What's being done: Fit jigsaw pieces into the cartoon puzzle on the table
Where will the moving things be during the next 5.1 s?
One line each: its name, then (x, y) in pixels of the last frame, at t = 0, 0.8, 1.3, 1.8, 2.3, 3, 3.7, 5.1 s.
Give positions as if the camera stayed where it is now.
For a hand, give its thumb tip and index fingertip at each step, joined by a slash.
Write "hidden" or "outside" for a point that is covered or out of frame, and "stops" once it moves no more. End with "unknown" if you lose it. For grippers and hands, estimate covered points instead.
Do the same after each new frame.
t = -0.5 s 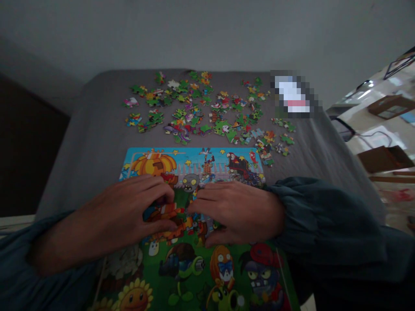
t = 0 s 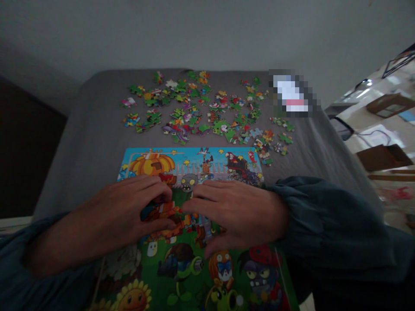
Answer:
blue and grey jigsaw section: (204, 229) (205, 229) (206, 231) (207, 230) (207, 231) (207, 232) (198, 227) (200, 220)
left hand: (174, 225)/(164, 210) (172, 221)/(166, 208) (173, 222)/(164, 208) (172, 223)/(164, 209) (172, 224)/(164, 209) (173, 224)/(164, 209) (171, 226)/(162, 209) (154, 193)/(149, 182)
right hand: (202, 261)/(182, 213) (207, 245)/(176, 197) (204, 257)/(176, 198) (207, 207)/(193, 208) (217, 223)/(198, 214) (210, 219)/(195, 215) (204, 206)/(191, 207) (199, 181)/(194, 185)

